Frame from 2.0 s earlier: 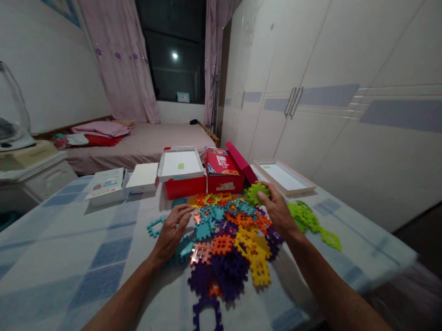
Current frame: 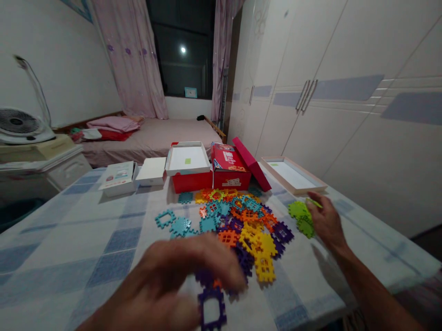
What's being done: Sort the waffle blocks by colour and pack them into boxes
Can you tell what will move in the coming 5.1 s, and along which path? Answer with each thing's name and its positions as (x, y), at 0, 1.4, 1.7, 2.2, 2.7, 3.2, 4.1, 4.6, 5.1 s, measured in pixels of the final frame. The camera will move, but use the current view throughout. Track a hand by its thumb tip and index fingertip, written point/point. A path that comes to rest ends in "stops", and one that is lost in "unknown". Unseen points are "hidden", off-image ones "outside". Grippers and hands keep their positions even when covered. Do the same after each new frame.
lime green waffle block: hidden (212, 209) (232, 194) (313, 202) hidden hidden hidden hidden hidden
bunch of teal waffle blocks: hidden hidden hidden hidden hidden hidden (250, 213) (256, 221) (254, 220)
pair of yellow waffle blocks: hidden hidden hidden hidden hidden (257, 266) (254, 255) (198, 214) (189, 217)
right hand: (307, 202)/(308, 193) (213, 203)/(212, 199) (236, 191)/(232, 193) (317, 195)/(314, 199) (283, 223)/(283, 217) (256, 239)/(253, 225) (251, 204)/(250, 202) (255, 201)/(256, 198) (257, 222)/(254, 215)

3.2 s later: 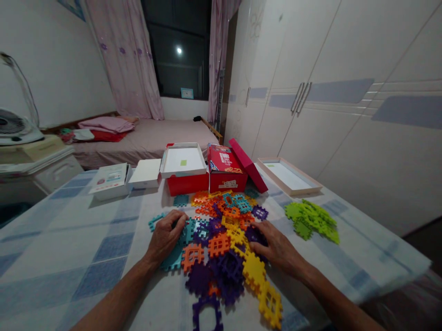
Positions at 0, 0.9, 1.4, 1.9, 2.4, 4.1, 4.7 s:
pile of lime green waffle blocks: (311, 220) (311, 220) (311, 220) (311, 220) (311, 220) (311, 220) (304, 215)
bunch of teal waffle blocks: hidden (246, 215) (253, 224) (251, 223) (239, 201) (344, 212) (342, 217)
pair of yellow waffle blocks: (254, 270) (250, 259) (193, 218) (185, 221) (183, 223) stops
left hand: (186, 216)/(188, 221) (281, 315)/(278, 294) (205, 228)/(209, 212) (198, 225)/(200, 218) stops
right hand: (253, 242)/(250, 228) (247, 206)/(246, 205) (252, 203)/(252, 199) (254, 225)/(250, 218) (242, 199)/(242, 199) (353, 204)/(358, 203) (313, 205)/(309, 202)

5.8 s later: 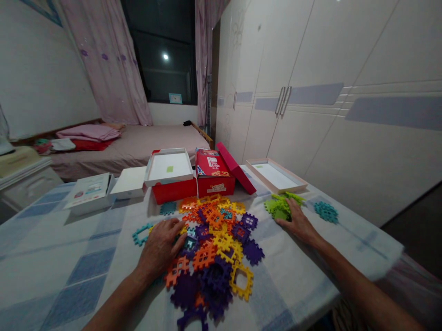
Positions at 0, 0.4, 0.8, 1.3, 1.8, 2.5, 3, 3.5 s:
pair of yellow waffle blocks: (168, 230) (168, 230) (167, 230) (166, 229) (159, 217) (148, 213) (133, 222) (135, 222)
bunch of teal waffle blocks: hidden (226, 215) (222, 212) (225, 203) (182, 241) (186, 239) (189, 226) (183, 227)
left hand: (186, 233)/(187, 225) (186, 233)/(187, 225) (186, 233)/(187, 224) (182, 228)/(182, 221) (164, 215)/(168, 210) (154, 212)/(158, 215) (130, 210)/(147, 213) (124, 211)/(141, 217)
right hand: (278, 218)/(284, 200) (250, 223)/(246, 216) (224, 216)/(223, 213) (229, 205)/(229, 207) (189, 241)/(193, 246) (193, 239)/(190, 230) (196, 216)/(198, 218) (188, 226)/(185, 218)

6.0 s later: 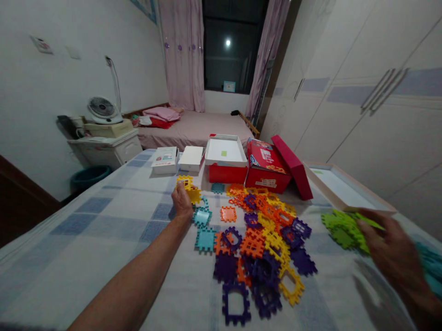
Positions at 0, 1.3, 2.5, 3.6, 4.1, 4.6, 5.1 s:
pair of yellow waffle blocks: (189, 189) (186, 189) hidden (193, 190) (193, 191) (194, 191) (219, 211)
stack of teal waffle blocks: (202, 216) (203, 204) (194, 244) (277, 204) (427, 239) (417, 239) (406, 240)
left hand: (180, 182)/(192, 187) (176, 183)/(183, 185) unknown
right hand: (355, 223)/(356, 212) (206, 204)/(206, 194) (201, 251)/(193, 234) (278, 201)/(282, 197) (422, 233)/(438, 232) unknown

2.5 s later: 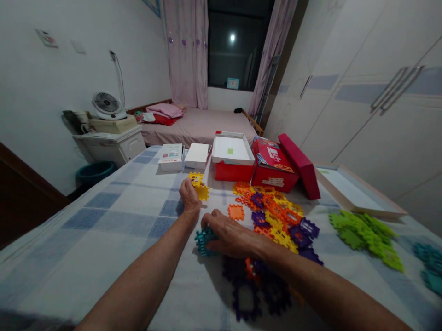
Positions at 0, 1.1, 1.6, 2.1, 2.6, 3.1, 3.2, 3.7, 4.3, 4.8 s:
pair of yellow waffle blocks: hidden (201, 188) (201, 188) (203, 189) (228, 208) (230, 208) (229, 207) (230, 210) (236, 211) (235, 212)
stack of teal waffle blocks: (205, 241) (287, 203) (441, 243) (430, 243) (419, 243) stops
bunch of orange waffle blocks: hidden hidden hidden hidden (291, 218) (287, 212) (293, 212) (279, 210) (282, 214) (280, 209)
right hand: (211, 248)/(203, 231) (289, 200)/(293, 196) (439, 237)/outside unknown

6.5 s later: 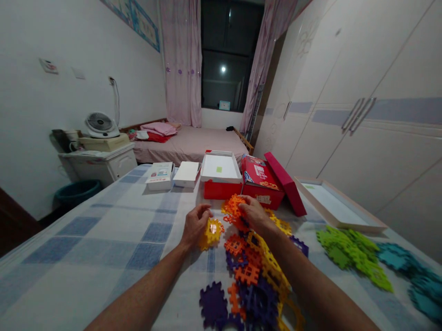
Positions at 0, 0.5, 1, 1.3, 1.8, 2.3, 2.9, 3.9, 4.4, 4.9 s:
pair of yellow waffle blocks: (211, 234) (204, 240) (209, 245) (205, 249) (215, 257) (217, 263) (288, 224) (303, 224) stops
bunch of orange waffle blocks: (235, 210) (205, 215) (206, 215) (206, 216) (207, 215) (203, 214) (200, 213) stops
left hand: (209, 212)/(211, 208) (207, 209)/(208, 203) (201, 212)/(205, 209) (200, 213)/(205, 210) (203, 212)/(206, 210) (215, 225)/(216, 218) (214, 223)/(213, 217) stops
right hand: (236, 206)/(233, 199) (213, 237)/(208, 231) (214, 253)/(208, 241) (214, 271)/(202, 241) (217, 250)/(213, 244) (218, 268)/(210, 256) (281, 225)/(282, 223) (257, 221)/(257, 212) (270, 218)/(269, 208) (271, 219)/(265, 212)

